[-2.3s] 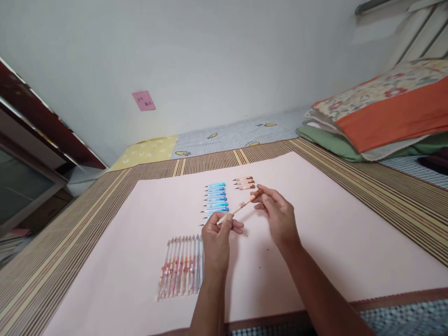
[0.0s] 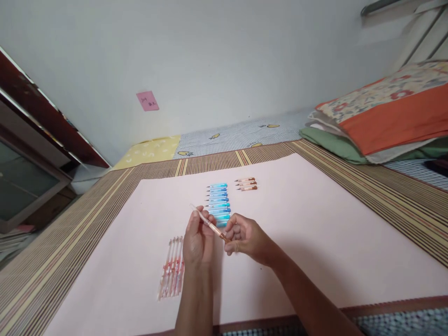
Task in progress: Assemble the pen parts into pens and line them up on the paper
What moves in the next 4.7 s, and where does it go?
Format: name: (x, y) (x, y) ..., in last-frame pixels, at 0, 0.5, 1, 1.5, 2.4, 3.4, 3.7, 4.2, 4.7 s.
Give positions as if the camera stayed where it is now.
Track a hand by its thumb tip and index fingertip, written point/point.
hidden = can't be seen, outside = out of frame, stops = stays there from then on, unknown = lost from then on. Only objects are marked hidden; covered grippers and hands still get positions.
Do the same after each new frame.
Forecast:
peach pen with brown topper: (212, 227) (208, 232) (225, 223) (229, 223) (230, 223) (248, 214) (249, 212) (251, 209) (254, 208)
left hand: (199, 209)/(202, 208) (197, 210)/(198, 213) (217, 211)/(220, 209) (220, 211)/(222, 213) (223, 211)/(219, 221) (238, 215)/(240, 225) (239, 215)/(237, 217) (235, 212)/(240, 226) (236, 213)/(235, 228)
right hand: (225, 248)/(229, 233) (218, 258)/(224, 250) (227, 222)/(221, 235) (229, 225)/(229, 236) (231, 229)/(232, 235) (247, 208)/(248, 215) (251, 209)/(249, 207) (253, 209)/(253, 200) (255, 207)/(254, 202)

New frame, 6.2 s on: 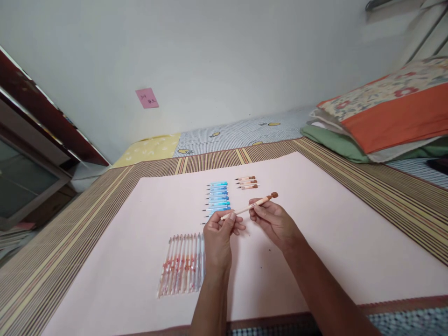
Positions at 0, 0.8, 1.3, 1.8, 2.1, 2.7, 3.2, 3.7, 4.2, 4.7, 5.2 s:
left hand: (237, 213)/(233, 213) (236, 213)/(233, 213) (234, 212)/(229, 217) (239, 213)/(235, 214) (249, 219)/(246, 217) (252, 219)/(254, 230) (250, 216)/(258, 228) (247, 221)/(249, 225) (242, 215)/(242, 221) (245, 216)/(244, 221) (241, 217)/(240, 219)
right hand: (255, 206)/(251, 203) (253, 205)/(250, 202) (254, 206)/(251, 202) (252, 206)/(248, 205) (255, 202)/(255, 211) (254, 203)/(262, 215) (257, 204)/(256, 210) (255, 202)/(253, 211) (272, 192)/(267, 184) (272, 193)/(270, 189) (266, 197)/(267, 202)

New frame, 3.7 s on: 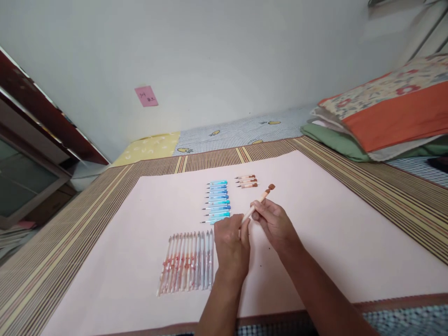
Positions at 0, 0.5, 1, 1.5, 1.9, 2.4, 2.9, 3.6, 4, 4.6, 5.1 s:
peach pen with brown topper: (255, 206) (250, 205) (251, 209) (248, 209) (226, 214) (207, 233) (210, 232) (205, 233) (204, 233) (207, 233) (218, 226)
left hand: (247, 220)/(249, 223) (242, 214)/(242, 220) (245, 214)/(244, 219) (241, 215)/(239, 217) (210, 206)/(212, 207) (200, 209)/(203, 214) (205, 206)/(207, 214) (199, 206)/(203, 214) (194, 207)/(198, 210) (192, 211)/(195, 219) (199, 206)/(205, 207)
right hand: (255, 200)/(253, 209) (272, 191)/(267, 183) (272, 192)/(270, 187) (266, 196)/(267, 200) (240, 215)/(247, 227) (204, 264)/(223, 254) (209, 258)/(224, 253) (205, 264)/(218, 255) (214, 262)/(220, 262) (218, 245)/(221, 261) (219, 235)/(221, 235)

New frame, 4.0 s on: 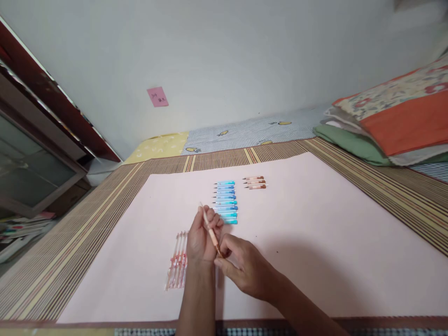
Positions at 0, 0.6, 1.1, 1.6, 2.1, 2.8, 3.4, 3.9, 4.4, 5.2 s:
peach pen with brown topper: (211, 232) (214, 232) (225, 226) (235, 222) (241, 223) (242, 222) (247, 220) (244, 220) (252, 224) (230, 237)
left hand: (202, 206)/(206, 209) (200, 210)/(203, 218) (207, 205)/(213, 207) (229, 209)/(231, 204) (234, 212)/(233, 209) (233, 214)/(236, 204) (237, 213)/(235, 212) (244, 218)/(242, 216) (253, 223)/(250, 222) (217, 212)/(215, 216)
right hand: (220, 261)/(227, 261) (225, 245)/(228, 261) (226, 235)/(228, 235) (237, 224)/(240, 233) (242, 226)/(248, 235) (246, 226)/(248, 233) (247, 225)/(253, 226) (246, 221)/(242, 220) (249, 220)/(244, 220) (230, 243)/(230, 242)

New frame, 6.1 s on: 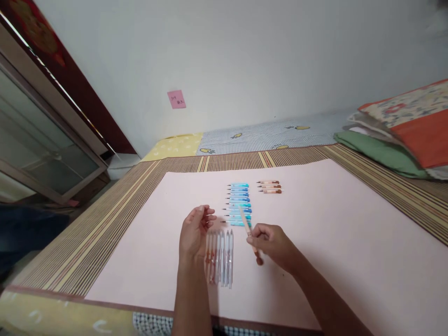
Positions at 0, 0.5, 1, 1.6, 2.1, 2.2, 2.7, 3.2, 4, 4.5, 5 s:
peach pen with brown topper: (251, 236) (248, 262) (235, 265) (239, 265) (235, 263) (234, 263) (236, 263) (234, 264) (234, 260) stops
peach upper pen barrel with brown topper: (274, 191) (274, 191) (274, 191) (274, 191) (274, 191) (274, 191) (274, 191) (274, 191) (270, 192) (274, 200) (278, 208)
peach lower pen barrel: (268, 191) (268, 191) (268, 191) (268, 191) (268, 191) (268, 191) (268, 191) (268, 191) (266, 191) (270, 199) (273, 208)
white pen refill: (266, 191) (266, 191) (266, 191) (266, 191) (266, 191) (266, 191) (266, 191) (266, 191) (265, 192) (269, 200) (272, 208)
left hand: (205, 206)/(208, 209) (206, 207)/(207, 209) (207, 207)/(209, 209) (206, 207)/(208, 209) (207, 207)/(208, 209) (207, 207)/(209, 209) (207, 207)/(208, 209) (207, 207)/(209, 209) (211, 206)/(212, 208) (211, 207)/(213, 208) (215, 207)/(216, 208)
right hand: (246, 240)/(255, 246) (244, 261)/(240, 234) (239, 264)/(230, 236) (244, 256)/(233, 237) (239, 256)/(229, 239) (239, 254)/(230, 236) (238, 254)/(230, 242) (239, 247)/(227, 237) (275, 192)/(270, 192) (282, 201)/(273, 198) (291, 212)/(276, 203)

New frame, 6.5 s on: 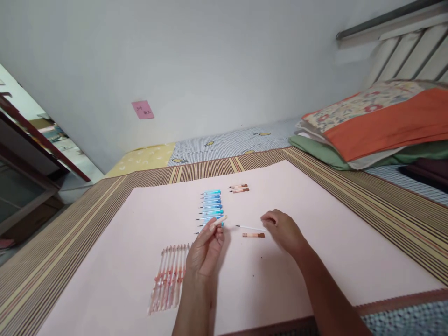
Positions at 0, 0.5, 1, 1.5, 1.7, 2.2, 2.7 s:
white pen refill: (251, 228) (253, 223) (258, 206) (249, 214) (245, 217) (239, 218) (238, 220)
left hand: (214, 226)/(213, 218) (213, 221)/(216, 224) (213, 222)/(217, 227) (216, 222)/(217, 226) (217, 222)/(218, 225) (221, 225)/(219, 221) (226, 227)/(223, 220)
right hand: (266, 221)/(262, 223) (266, 227)/(265, 229) (273, 204)/(270, 204) (261, 209)/(259, 210) (258, 213)/(255, 212) (256, 212)/(251, 212) (253, 211)/(254, 223)

